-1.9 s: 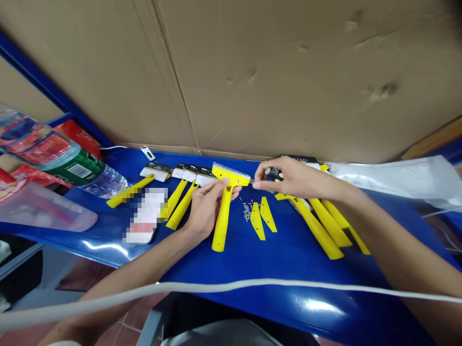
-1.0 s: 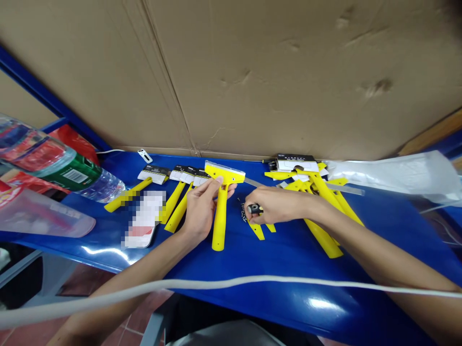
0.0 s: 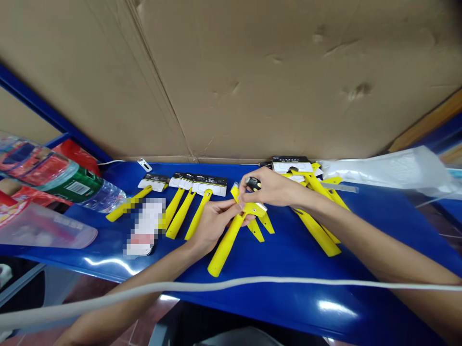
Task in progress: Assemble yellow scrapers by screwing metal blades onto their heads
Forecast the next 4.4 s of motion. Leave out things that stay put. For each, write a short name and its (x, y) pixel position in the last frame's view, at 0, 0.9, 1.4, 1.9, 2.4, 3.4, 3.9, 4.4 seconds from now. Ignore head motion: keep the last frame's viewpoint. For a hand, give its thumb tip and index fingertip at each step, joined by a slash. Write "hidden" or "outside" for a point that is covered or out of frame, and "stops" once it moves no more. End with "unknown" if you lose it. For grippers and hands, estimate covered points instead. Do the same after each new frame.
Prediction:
yellow scraper with metal blade: (235, 227) (232, 218) (234, 204) (235, 195) (203, 195) (213, 203) (225, 213) (225, 216)
black and yellow screwdriver: (253, 185) (263, 174) (264, 170) (265, 166) (264, 175) (255, 189) (261, 179) (260, 181)
left hand: (248, 203)/(250, 203) (242, 197)/(244, 198) (246, 210)/(240, 180) (238, 209)/(250, 196) (204, 180)/(202, 174) (222, 184)/(212, 186) (236, 194)/(227, 192) (236, 196)/(228, 194)
right hand: (243, 199)/(244, 198) (240, 191)/(242, 189) (242, 188)/(247, 187) (242, 179)/(241, 172) (250, 189)/(248, 187) (251, 196)/(252, 200) (248, 188)/(247, 190) (246, 193)/(249, 192)

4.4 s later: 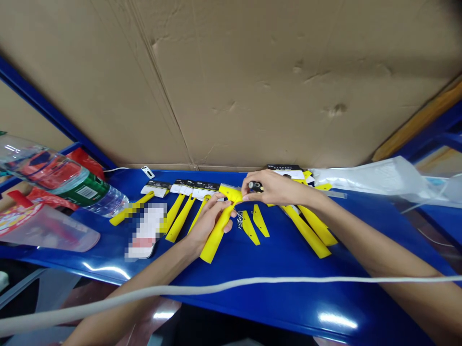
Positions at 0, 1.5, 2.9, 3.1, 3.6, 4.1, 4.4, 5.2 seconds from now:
yellow scraper with metal blade: (223, 218) (210, 203) (226, 222) (227, 224) (222, 216) (230, 219) stops
black and yellow screwdriver: (255, 186) (235, 199) (244, 187) (246, 181) (276, 139) (252, 153) (246, 160) (247, 158)
left hand: (233, 200)/(226, 198) (215, 186)/(205, 187) (236, 202)/(230, 201) (238, 206)/(232, 204) (232, 199)/(223, 196) (240, 205)/(231, 201) stops
right hand: (242, 197)/(245, 196) (234, 208)/(235, 209) (233, 193)/(235, 194) (234, 200)/(240, 192) (253, 148)/(257, 125) (241, 160)/(247, 142) (236, 166)/(240, 151) (234, 164)/(240, 145)

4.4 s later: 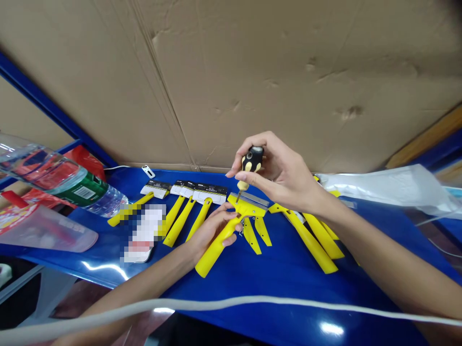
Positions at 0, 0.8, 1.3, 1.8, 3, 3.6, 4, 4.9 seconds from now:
black and yellow screwdriver: (249, 168) (251, 166) (243, 174) (244, 176) (239, 164) (233, 170) stops
left hand: (241, 214)/(234, 207) (239, 212)/(232, 206) (240, 212)/(232, 208) (237, 211)/(229, 206) (236, 208)/(223, 202) stops
right hand: (238, 176)/(242, 158) (236, 172)/(243, 151) (238, 187)/(222, 153) (236, 189)/(223, 161) (226, 179)/(224, 154) (226, 184)/(215, 158) (223, 181)/(213, 151) (225, 180)/(219, 154)

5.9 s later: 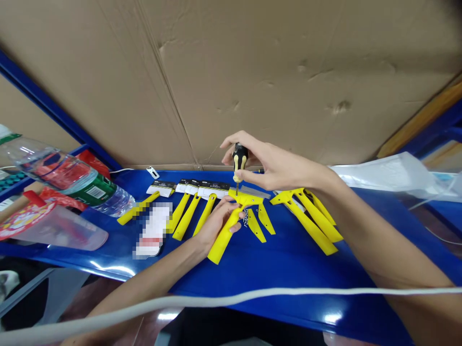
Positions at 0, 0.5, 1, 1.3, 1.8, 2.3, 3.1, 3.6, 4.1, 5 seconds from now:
yellow scraper with metal blade: (232, 220) (231, 220) (231, 219) (231, 217) (222, 209) (222, 208) (221, 209) (222, 209) (219, 209) (219, 207)
black and yellow screwdriver: (239, 162) (237, 160) (235, 162) (235, 159) (280, 108) (249, 143) (245, 154) stops
left hand: (242, 204)/(232, 200) (241, 204)/(232, 199) (241, 204)/(231, 200) (239, 201)/(228, 196) (230, 191)/(219, 191) (230, 191)/(218, 192) (228, 192)/(220, 190) (229, 195)/(220, 192) (226, 194)/(221, 190) (223, 192)/(218, 190)
right hand: (236, 177)/(223, 155) (232, 178)/(228, 157) (228, 179)/(225, 155) (228, 173)/(223, 148) (261, 126)/(272, 78) (238, 156)/(237, 128) (237, 165)/(230, 146) (236, 171)/(228, 143) (237, 168)/(233, 147) (236, 167)/(229, 141)

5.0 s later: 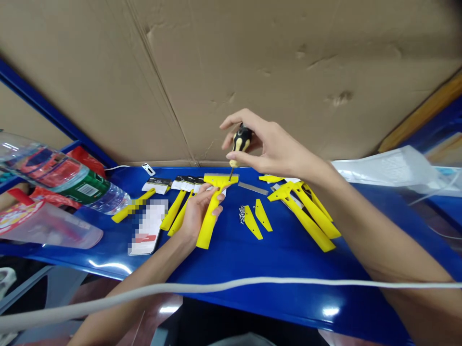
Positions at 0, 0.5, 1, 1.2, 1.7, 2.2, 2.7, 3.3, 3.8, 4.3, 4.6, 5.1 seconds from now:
yellow scraper with metal blade: (214, 204) (215, 205) (214, 205) (215, 206) (217, 207) (217, 208) (220, 210) (219, 210) (206, 193) (204, 192) (192, 178) (169, 85)
black and yellow screwdriver: (239, 145) (239, 146) (240, 149) (239, 147) (240, 152) (245, 148) (248, 147) (247, 143) (277, 151) (292, 155) (271, 144) (253, 149)
black and white cardboard sleeve: hidden hidden hidden hidden hidden hidden hidden hidden (285, 161) (276, 166) (242, 145) (198, 117)
left hand: (218, 188)/(213, 186) (219, 189)/(213, 186) (219, 189)/(213, 185) (221, 190)/(215, 186) (222, 191)/(215, 188) (221, 192)/(215, 189) (226, 193)/(218, 189) (227, 191)/(218, 189) (205, 184)/(199, 172) (204, 177)/(202, 173) (186, 161)/(186, 154) (169, 60)/(144, 48)
right hand: (229, 162)/(222, 134) (231, 163)/(220, 135) (228, 163)/(221, 137) (230, 162)/(219, 135) (228, 169)/(230, 149) (236, 165)/(239, 148) (229, 171)/(253, 144) (224, 160)/(255, 136) unknown

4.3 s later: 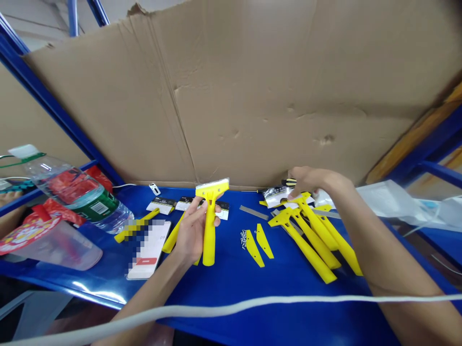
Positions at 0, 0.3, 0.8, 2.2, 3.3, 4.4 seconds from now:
yellow scraper with metal blade: (211, 215) (201, 202) (197, 137) (228, 193) (233, 213) (223, 244)
black and yellow screwdriver: (289, 183) (271, 174) (255, 179) (268, 160) (266, 165) (250, 193)
black and white cardboard sleeve: (276, 195) (249, 182) (225, 171) (234, 173) (248, 186) (239, 225)
left hand: (212, 201)/(210, 197) (198, 187)/(198, 181) (201, 124)/(183, 114) (232, 186)/(212, 170) (210, 183)/(239, 206) (231, 221)/(244, 234)
right hand: (289, 195)/(288, 182) (263, 185)/(266, 180) (262, 182)/(246, 181) (244, 173)/(249, 164) (249, 175)/(254, 172) (237, 211)/(247, 205)

